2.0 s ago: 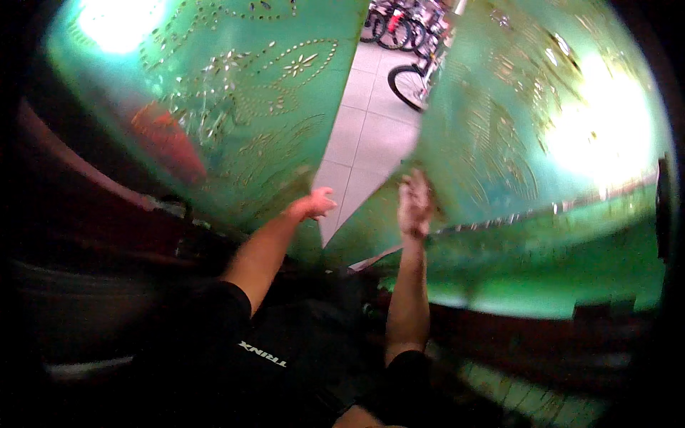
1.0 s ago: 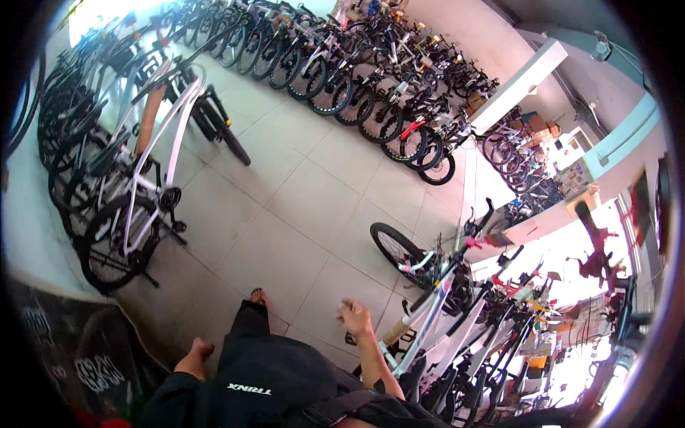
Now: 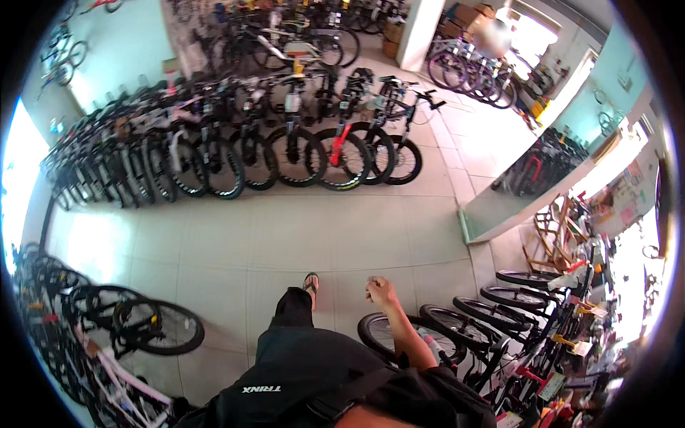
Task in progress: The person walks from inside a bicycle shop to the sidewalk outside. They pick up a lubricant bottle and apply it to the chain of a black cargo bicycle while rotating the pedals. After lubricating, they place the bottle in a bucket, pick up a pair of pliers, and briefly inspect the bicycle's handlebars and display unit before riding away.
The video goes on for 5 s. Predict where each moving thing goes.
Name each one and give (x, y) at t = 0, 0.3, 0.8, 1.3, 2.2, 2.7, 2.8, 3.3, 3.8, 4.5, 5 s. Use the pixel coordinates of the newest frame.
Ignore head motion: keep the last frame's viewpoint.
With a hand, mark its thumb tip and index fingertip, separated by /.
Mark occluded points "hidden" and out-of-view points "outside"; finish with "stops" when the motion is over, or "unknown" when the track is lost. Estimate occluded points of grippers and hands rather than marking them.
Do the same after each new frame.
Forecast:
left hand: (257, 379)/(255, 380) (265, 242)/(262, 244) (382, 160)/(379, 160) (469, 142)/(467, 141) (453, 132)/(449, 134) (500, 111)/(497, 112) (506, 111)/(504, 112) (506, 129)/(502, 130) (542, 127)/(540, 127) (542, 141)/(539, 141) (564, 134)/(563, 134)
right hand: (368, 287)/(367, 288) (399, 331)/(395, 336) (447, 248)/(445, 252) (476, 215)/(475, 220) (521, 154)/(520, 158) (507, 176)/(506, 179) (510, 174)/(509, 176) (549, 158)/(547, 160) (546, 170)/(545, 171) (573, 172)/(572, 172) (570, 171)/(569, 172)

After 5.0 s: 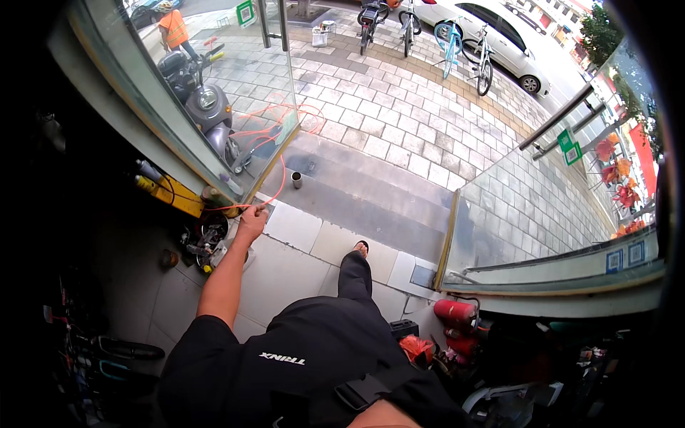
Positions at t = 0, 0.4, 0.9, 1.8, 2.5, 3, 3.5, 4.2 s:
left hand: (266, 212)/(264, 209) (279, 280)/(273, 283) (299, 129)/(295, 132) (309, 128)/(307, 132) (312, 108)/(309, 113) (314, 49)/(311, 52) (350, 81)/(352, 86) (355, 83)/(358, 88)
right hand: (385, 346)/(382, 349) (426, 204)/(423, 206) (413, 218)/(411, 221) (396, 149)/(398, 151) (375, 88)/(375, 90) (366, 53)/(366, 55) (356, 50)/(355, 51) (324, 48)/(323, 47)

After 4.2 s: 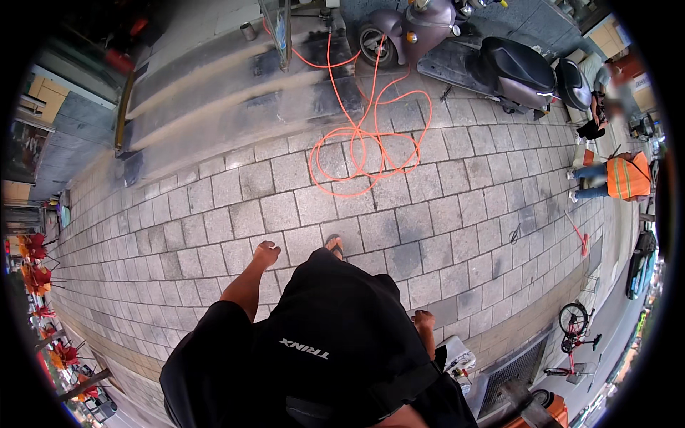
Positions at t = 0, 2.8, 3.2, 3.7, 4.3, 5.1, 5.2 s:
lubricant squeeze bottle: hidden (323, 1) outside hidden hidden (477, 423) (448, 427)
left hand: (278, 249)/(271, 247) (320, 9)/(323, 12) outside unknown
right hand: (412, 318)/(413, 318) outside (476, 9)/(488, 4) (473, 246)/(479, 256) (453, 334)/(452, 340) (320, 418)/(316, 417) (303, 421)/(300, 420)

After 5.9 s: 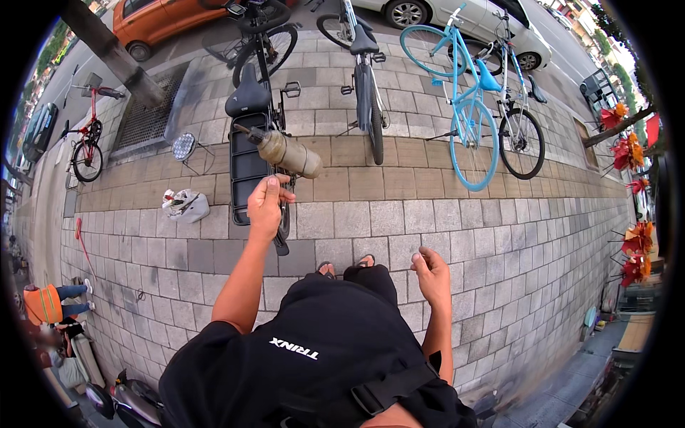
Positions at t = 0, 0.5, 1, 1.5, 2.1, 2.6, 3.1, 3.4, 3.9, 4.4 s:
lubricant squeeze bottle: (287, 153) (311, 111) (317, 94) (331, 80) (319, 86) (314, 96) (322, 101) (325, 104) (316, 120) (312, 108)
white bicycle with black saddle: (364, 66) (364, 66) (363, 75) (362, 76) (363, 64) (370, 59) (399, 64) (409, 72) (336, 34) (336, 34)
left hand: (272, 179)/(285, 180) (303, 127)/(310, 132) (312, 101)/(319, 108) (324, 84)/(328, 92) (316, 92)/(321, 99) (315, 104)/(321, 110) (324, 109)/(328, 115) (327, 112)/(331, 118) (322, 130)/(325, 135) (317, 117)/(320, 121)
right hand: (416, 256)/(419, 248) (375, 156)/(373, 163) (356, 139)/(363, 147) (377, 136)/(391, 139) (382, 76)/(375, 89) (389, 55)/(382, 55) (429, 63)/(423, 65) (442, 70)/(436, 72) (461, 93)/(457, 102) (380, 126)/(389, 127)

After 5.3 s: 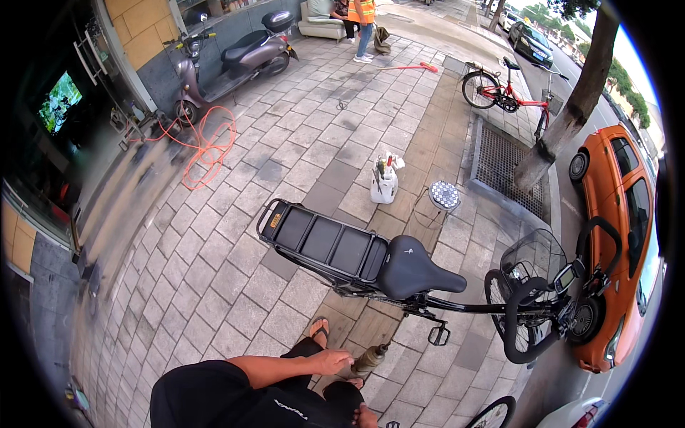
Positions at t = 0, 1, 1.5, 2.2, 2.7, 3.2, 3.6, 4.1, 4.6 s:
lubricant squeeze bottle: (369, 360) (358, 339) (359, 339) (392, 336) (389, 314) (380, 305) (362, 305) (354, 308) (336, 305)
black cargo bicycle's pedal and crank: (439, 336) (439, 336) (439, 336) (439, 336) (439, 336) (439, 336) (445, 332) (410, 325) (391, 315)
left hand: (351, 361)/(350, 361) (341, 347)/(341, 348) (341, 346)/(341, 346) (373, 335)/(375, 334) (375, 312)/(376, 313) (366, 307)/(369, 310) (351, 311)/(349, 311) (346, 315)/(340, 312) (334, 313)/(326, 306)
right hand: (361, 400)/(355, 408) (276, 377)/(284, 369) (272, 375)/(278, 363) (301, 372)/(303, 362) (405, 337)/(409, 334) (433, 326)/(443, 322) (454, 331)/(453, 329) (415, 320)/(414, 317) (390, 316)/(394, 321)

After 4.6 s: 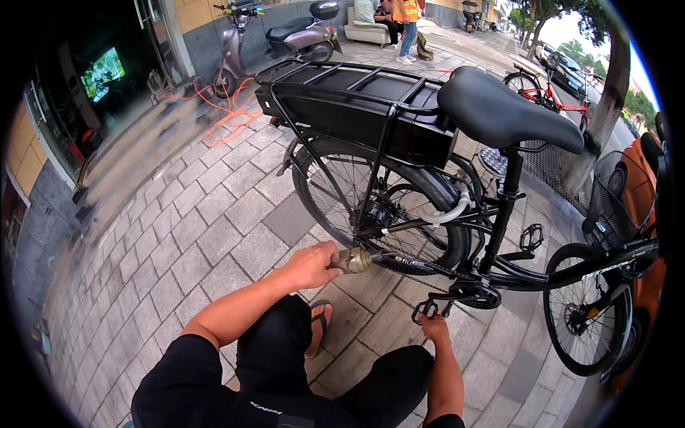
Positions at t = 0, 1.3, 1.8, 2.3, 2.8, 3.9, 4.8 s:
lubricant squeeze bottle: (351, 260) (351, 258) (341, 264) (339, 266) (344, 267) (354, 284) (357, 280)
black cargo bicycle's pedal and crank: (426, 311) (486, 336) (486, 336) (486, 336) (489, 336) (421, 299) (513, 335)
left hand: (345, 273)/(335, 259) (344, 275)/(332, 259) (342, 275)/(329, 258) (343, 275)/(324, 263) (345, 277)/(329, 262) (363, 290)/(349, 278) (369, 284)/(354, 273)
right hand: (423, 315)/(427, 324) (484, 340)/(485, 348) (484, 340)/(485, 347) (484, 340)/(485, 346) (488, 339)/(488, 343) (417, 306)/(418, 313) (515, 343)/(512, 346)

